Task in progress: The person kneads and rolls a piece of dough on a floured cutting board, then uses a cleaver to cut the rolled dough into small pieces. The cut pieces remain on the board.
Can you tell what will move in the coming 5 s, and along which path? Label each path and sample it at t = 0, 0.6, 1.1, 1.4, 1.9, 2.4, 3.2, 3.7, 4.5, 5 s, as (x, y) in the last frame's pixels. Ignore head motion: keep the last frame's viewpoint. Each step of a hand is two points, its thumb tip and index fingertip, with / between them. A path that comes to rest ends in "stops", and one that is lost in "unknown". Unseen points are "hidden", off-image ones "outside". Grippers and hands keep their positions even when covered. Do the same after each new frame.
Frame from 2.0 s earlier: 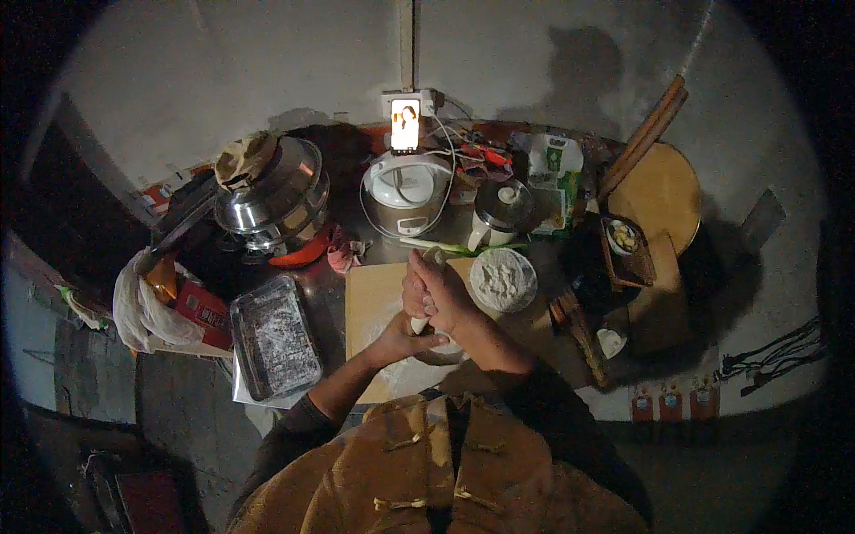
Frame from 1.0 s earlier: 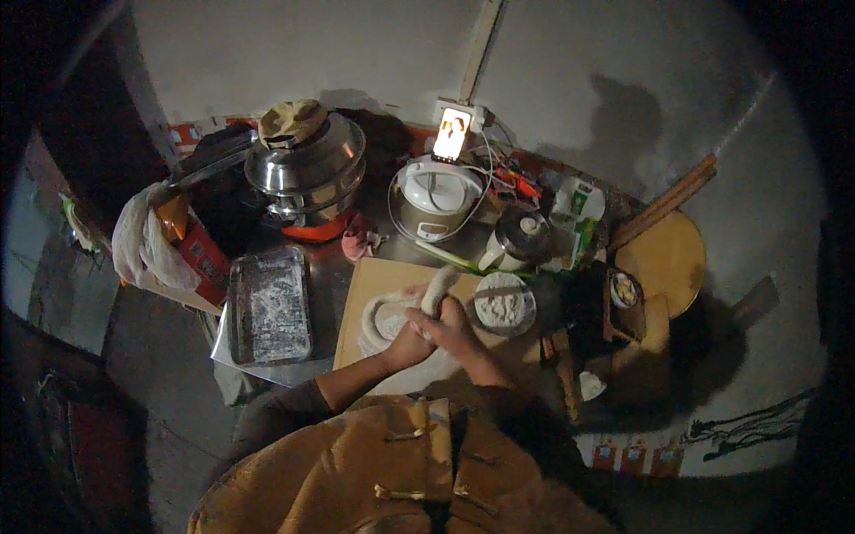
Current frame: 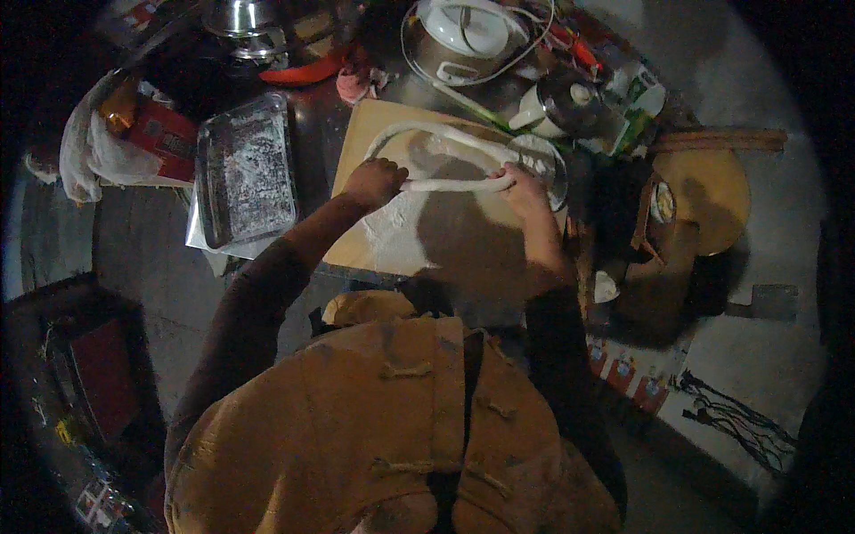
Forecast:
white dough rope: (448, 163) (434, 176) (424, 175) (413, 186) (410, 188) (411, 189) (389, 159) (402, 148) (365, 189) (380, 184)
cleaver with wooden handle: (580, 254) (580, 254) (579, 206) (576, 201) (568, 204) (475, 226) (572, 226) (580, 243) (586, 250) (586, 250)
left hand: (399, 189)/(397, 182) (418, 264)/(423, 229) (446, 221)/(441, 193) (421, 232)/(414, 214) (430, 236)/(421, 216) (429, 234)/(425, 221) (368, 109)/(366, 97) (407, 158)/(416, 128) (381, 229)/(383, 205) (409, 218)/(406, 206)
right hand: (507, 164)/(505, 164) (514, 315)/(521, 300) (559, 225)/(569, 217) (563, 220)/(575, 209) (551, 242)/(551, 244) (502, 244)/(511, 245) (565, 291)/(572, 283) (568, 278)/(581, 270) (549, 210)/(550, 210) (454, 213)/(465, 177)

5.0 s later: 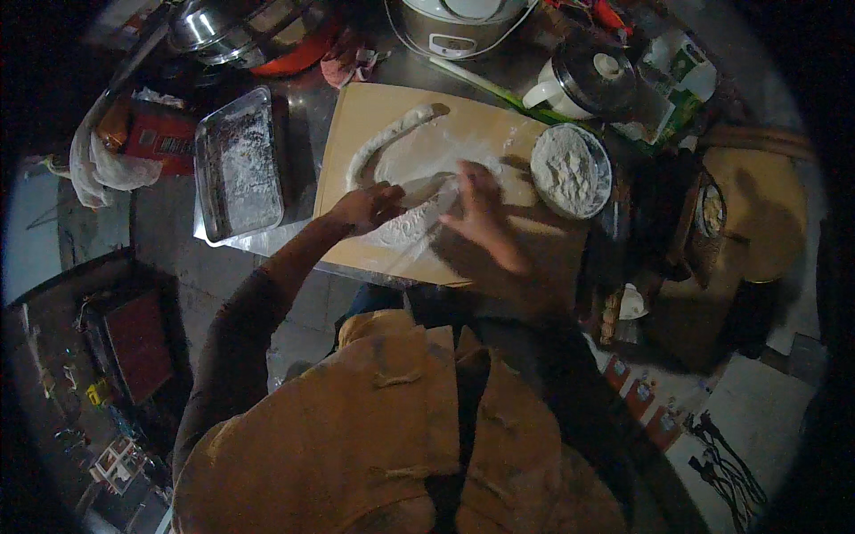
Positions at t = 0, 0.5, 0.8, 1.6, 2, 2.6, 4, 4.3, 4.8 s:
white dough rope: (367, 176) (387, 176) (405, 154) (389, 153) (396, 161) (381, 185) (366, 188) (366, 212) (366, 204)
left hand: (398, 213)/(398, 199) (380, 191)/(367, 177) (405, 172)/(391, 162) (381, 154)/(380, 126) (367, 177)/(382, 153) (458, 184)/(464, 156) (357, 194)/(354, 180) (353, 213)/(354, 198) (352, 202)/(363, 186)
right hand: (458, 205)/(468, 165) (501, 191)/(503, 176) (385, 247)/(381, 212) (459, 163)/(446, 146) (499, 190)/(491, 174) (462, 182)/(467, 159) (482, 179)/(491, 152) (480, 251)/(491, 221) (477, 232)/(489, 200)

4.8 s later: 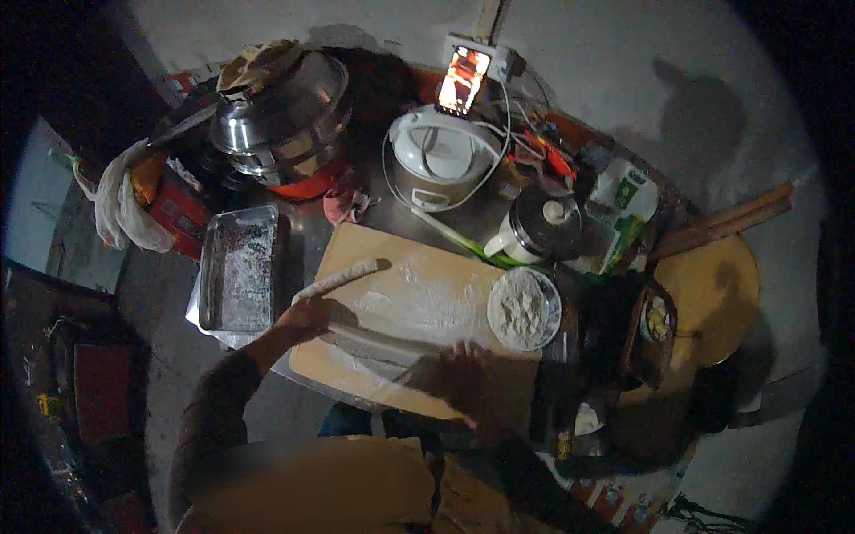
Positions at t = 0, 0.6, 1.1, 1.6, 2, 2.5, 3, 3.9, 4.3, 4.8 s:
white dough rope: (345, 331) (342, 321) (333, 332) (335, 346) (367, 323) (358, 333) (352, 346) (344, 337) (331, 319) (334, 319)
left hand: (333, 327)/(344, 315) (407, 295)/(407, 273) (388, 350)/(390, 319) (365, 382)/(367, 349) (370, 321)/(365, 282) (352, 327)/(346, 294) (345, 364)/(342, 329) (391, 369)/(395, 336) (382, 325)/(378, 291) (381, 339)/(379, 309)
right hand: (439, 365)/(450, 337) (421, 292)/(429, 267) (429, 347)/(435, 323) (441, 378)/(451, 357) (441, 312)/(451, 283) (437, 312)/(459, 284) (420, 368)/(437, 341) (419, 374)/(422, 348) (439, 333)/(449, 306) (417, 329)/(424, 302)

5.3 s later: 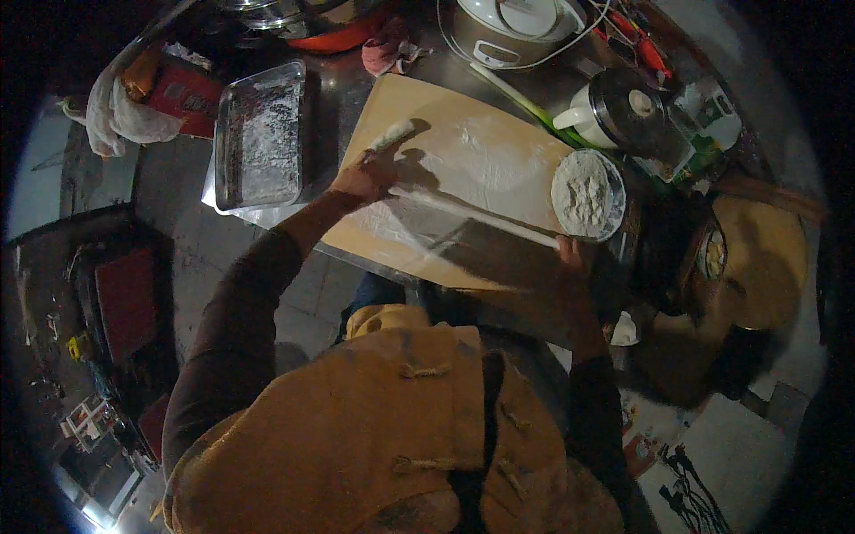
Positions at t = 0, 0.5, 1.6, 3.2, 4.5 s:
white dough rope: (427, 198) (443, 207) (444, 187) (456, 180) (430, 191)
left hand: (396, 200)/(397, 176) (478, 196)/(481, 167) (424, 155)/(420, 123) (453, 190)/(454, 163) (426, 152)/(428, 135)
right hand: (557, 249)/(561, 237) (476, 195)/(485, 179) (503, 188)/(517, 160) (492, 185)/(505, 176) (513, 209)/(518, 197)

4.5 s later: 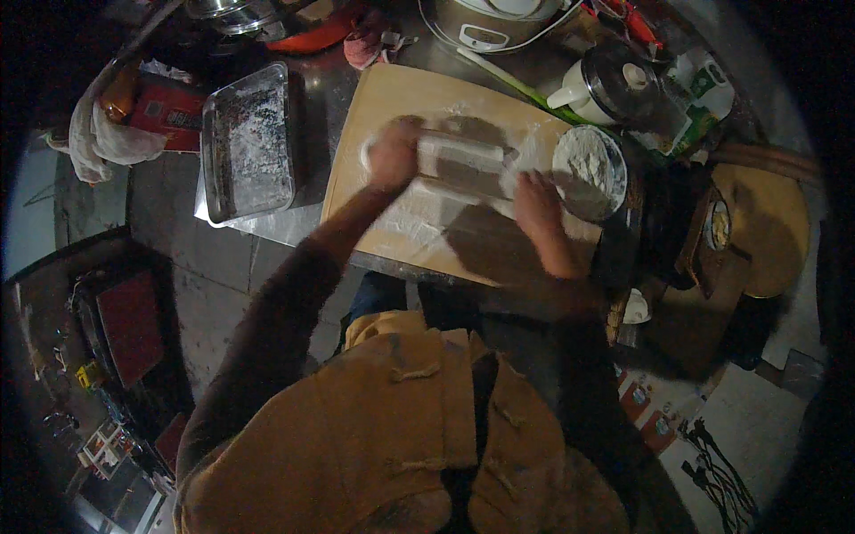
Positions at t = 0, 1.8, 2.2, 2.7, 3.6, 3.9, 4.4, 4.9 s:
white dough rope: (427, 182) (403, 182) (408, 170) (398, 183) (375, 175) (374, 181) (372, 190) (369, 174)
left hand: (420, 142)/(420, 125) (384, 190)/(398, 172) (496, 176)/(503, 149) (462, 224)/(466, 191) (445, 193)/(437, 151) (425, 222)/(419, 185) (405, 251)/(403, 207) (385, 228)/(386, 187)
right hand: (514, 193)/(518, 180) (508, 175)/(523, 147) (502, 160)/(518, 133) (492, 224)/(519, 202) (480, 183)/(500, 155) (481, 207)/(511, 185) (479, 237)/(491, 223) (492, 241)/(495, 222)

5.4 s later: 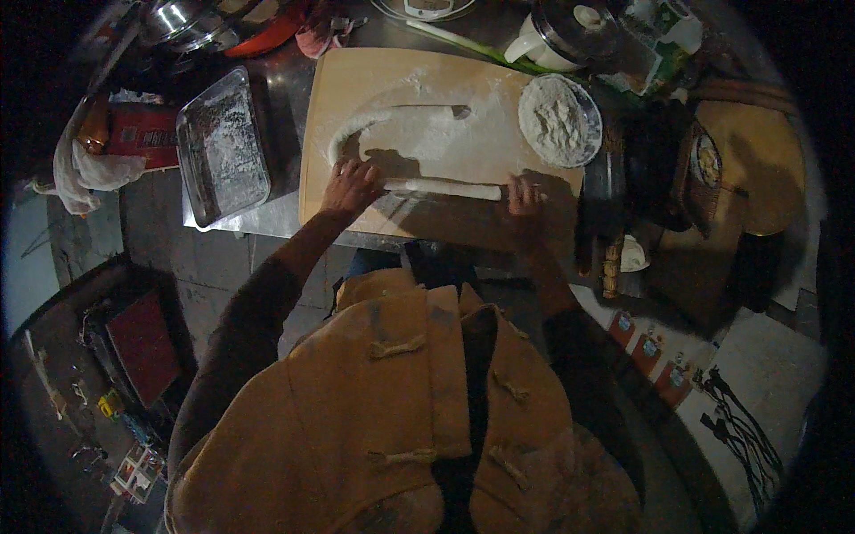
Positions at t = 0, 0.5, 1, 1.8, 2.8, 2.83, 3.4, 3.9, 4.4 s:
white dough rope: (350, 158) (358, 165) (358, 162) (383, 129) (398, 145) (398, 146) (380, 162) (363, 161) (365, 155)
left hand: (383, 193)/(376, 170) (475, 183)/(471, 166) (465, 173)/(458, 146) (431, 76)/(423, 110) (384, 55)/(383, 101) (384, 56)/(384, 102) (449, 136)/(454, 87) (471, 171)/(460, 134) (457, 160)/(462, 135)
right hand: (502, 200)/(511, 176) (467, 164)/(468, 155) (466, 108)/(450, 110) (417, 157)/(405, 149) (409, 165)/(406, 165) (408, 165)/(403, 164) (431, 130)/(430, 120) (492, 89)/(466, 111) (463, 110)/(436, 105)

